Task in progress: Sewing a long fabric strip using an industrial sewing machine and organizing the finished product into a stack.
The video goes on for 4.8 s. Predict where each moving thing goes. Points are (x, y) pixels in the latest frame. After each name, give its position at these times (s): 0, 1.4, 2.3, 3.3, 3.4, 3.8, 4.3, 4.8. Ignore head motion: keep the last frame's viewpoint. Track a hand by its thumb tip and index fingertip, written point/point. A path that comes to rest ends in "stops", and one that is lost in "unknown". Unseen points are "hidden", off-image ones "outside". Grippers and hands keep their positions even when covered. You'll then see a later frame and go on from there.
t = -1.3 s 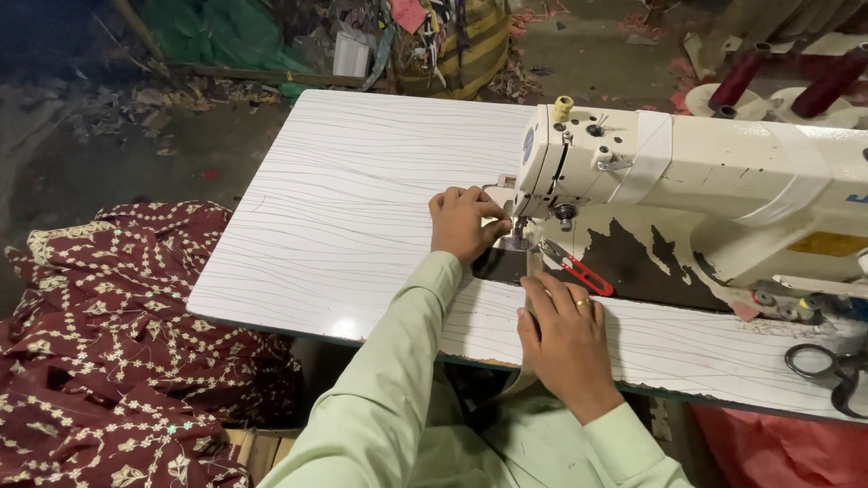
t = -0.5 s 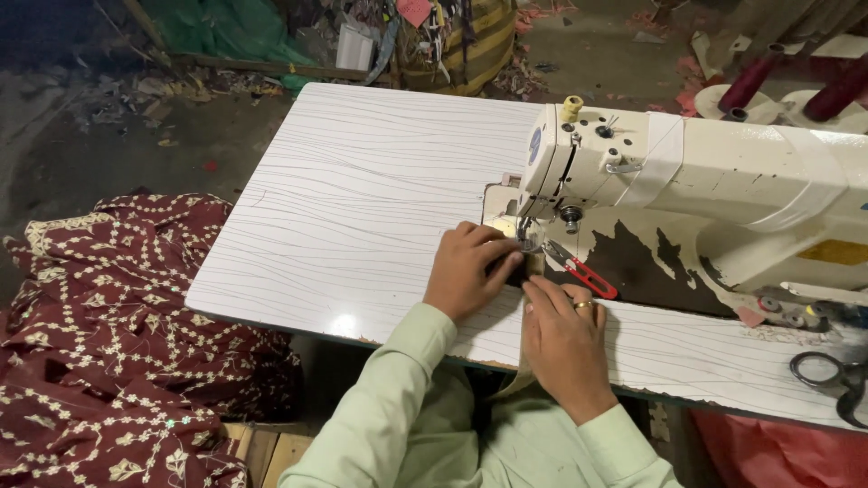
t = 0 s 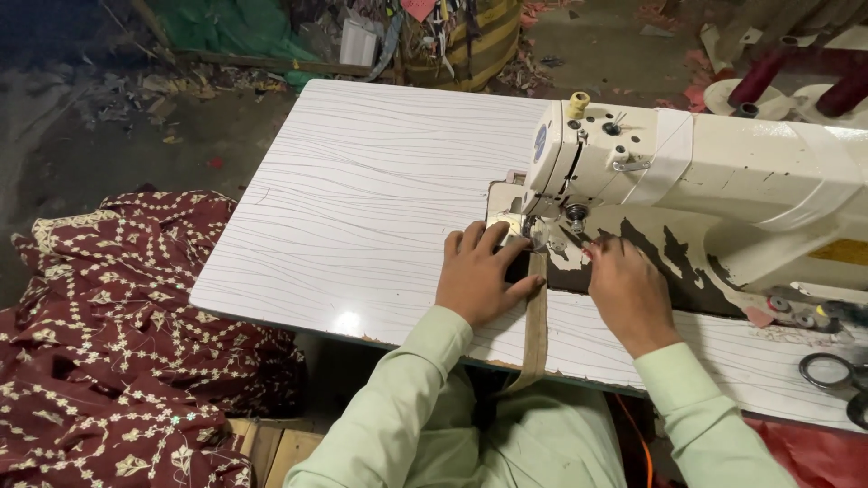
long beige fabric strip: (537, 301) (533, 285) (526, 275) (526, 277) (526, 279) stops
red thread snips: (583, 244) (622, 253) stops
left hand: (540, 280)/(525, 244) (482, 234)/(471, 207) (519, 224)/(509, 219) (518, 214)/(512, 211) (516, 213)/(510, 211) (516, 243)/(507, 239) stops
right hand: (592, 253)/(598, 257) (535, 307)/(519, 280) (532, 283)/(521, 255) (530, 275)/(522, 253) (528, 278)/(522, 254) stops

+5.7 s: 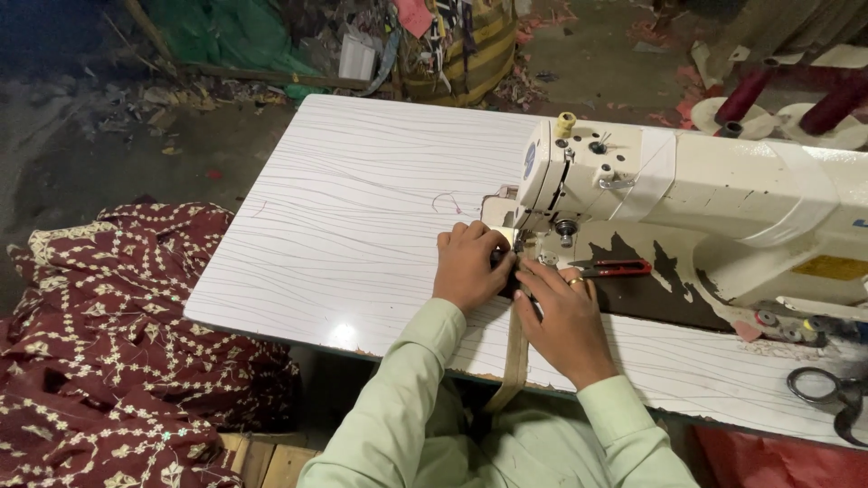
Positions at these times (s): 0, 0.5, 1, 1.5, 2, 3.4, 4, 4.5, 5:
left hand: (511, 256)/(502, 254) (516, 269)/(502, 244) (516, 271)/(502, 248) (516, 270)/(502, 249) (517, 269)/(501, 249) (522, 320)/(502, 278) stops

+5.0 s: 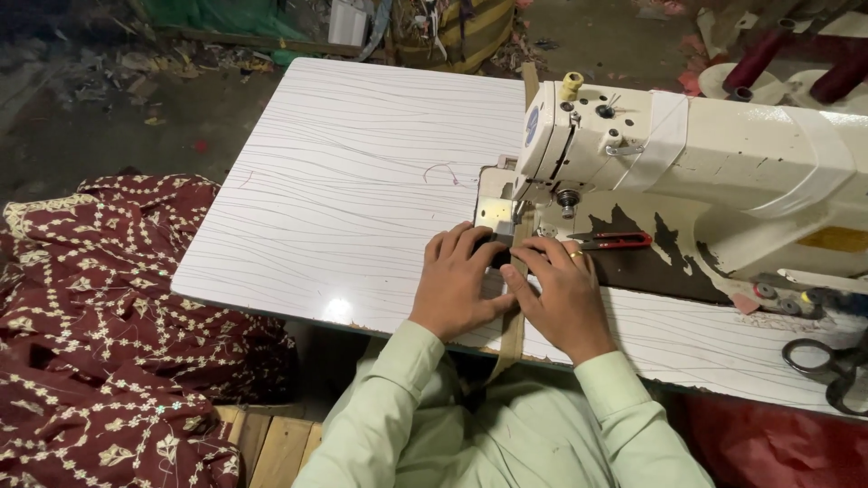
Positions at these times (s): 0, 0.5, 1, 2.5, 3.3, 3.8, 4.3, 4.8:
left hand: (521, 298)/(500, 250) (521, 298)/(501, 250) (518, 323)/(519, 274) (508, 183)/(507, 175) (500, 292)/(500, 273) (508, 303)/(508, 269) (512, 315)/(506, 270) (517, 312)/(506, 270)
right hand: (506, 269)/(515, 255) (507, 268)/(514, 255) (541, 259)/(531, 256) (512, 291)/(514, 272) (512, 313)/(510, 303) (515, 302)/(512, 283) (513, 269)/(516, 267) (518, 260)/(520, 252)

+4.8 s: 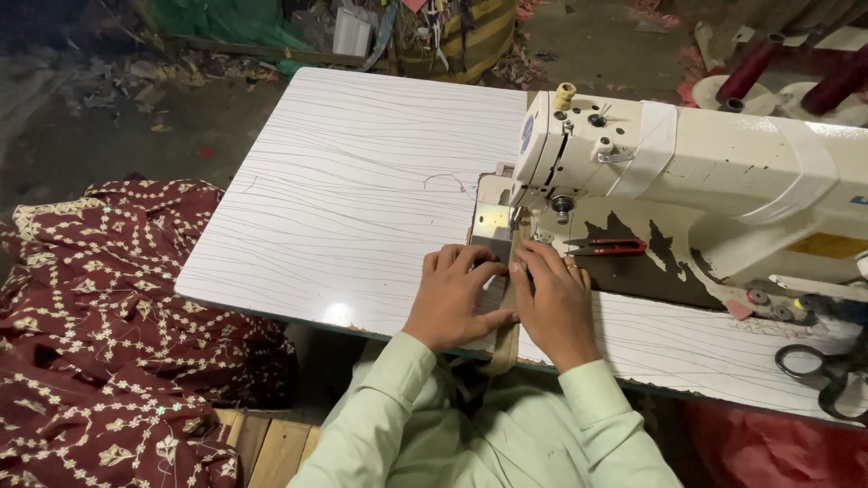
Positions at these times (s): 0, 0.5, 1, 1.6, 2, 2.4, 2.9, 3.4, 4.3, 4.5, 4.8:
right hand: (515, 265)/(518, 257) (505, 271)/(511, 277) (503, 269)/(513, 263) (499, 272)/(511, 263) (504, 271)/(514, 271) stops

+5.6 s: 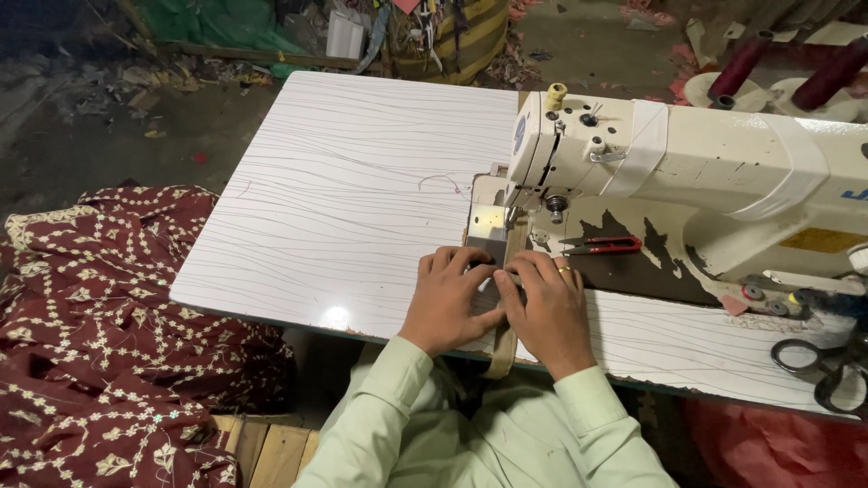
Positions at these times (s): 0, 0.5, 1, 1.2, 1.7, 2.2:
left hand: (508, 312)/(495, 279) (504, 319)/(496, 281) (489, 252)/(490, 243) (505, 198)/(496, 192) (505, 190)/(493, 183) (507, 198)/(495, 183)

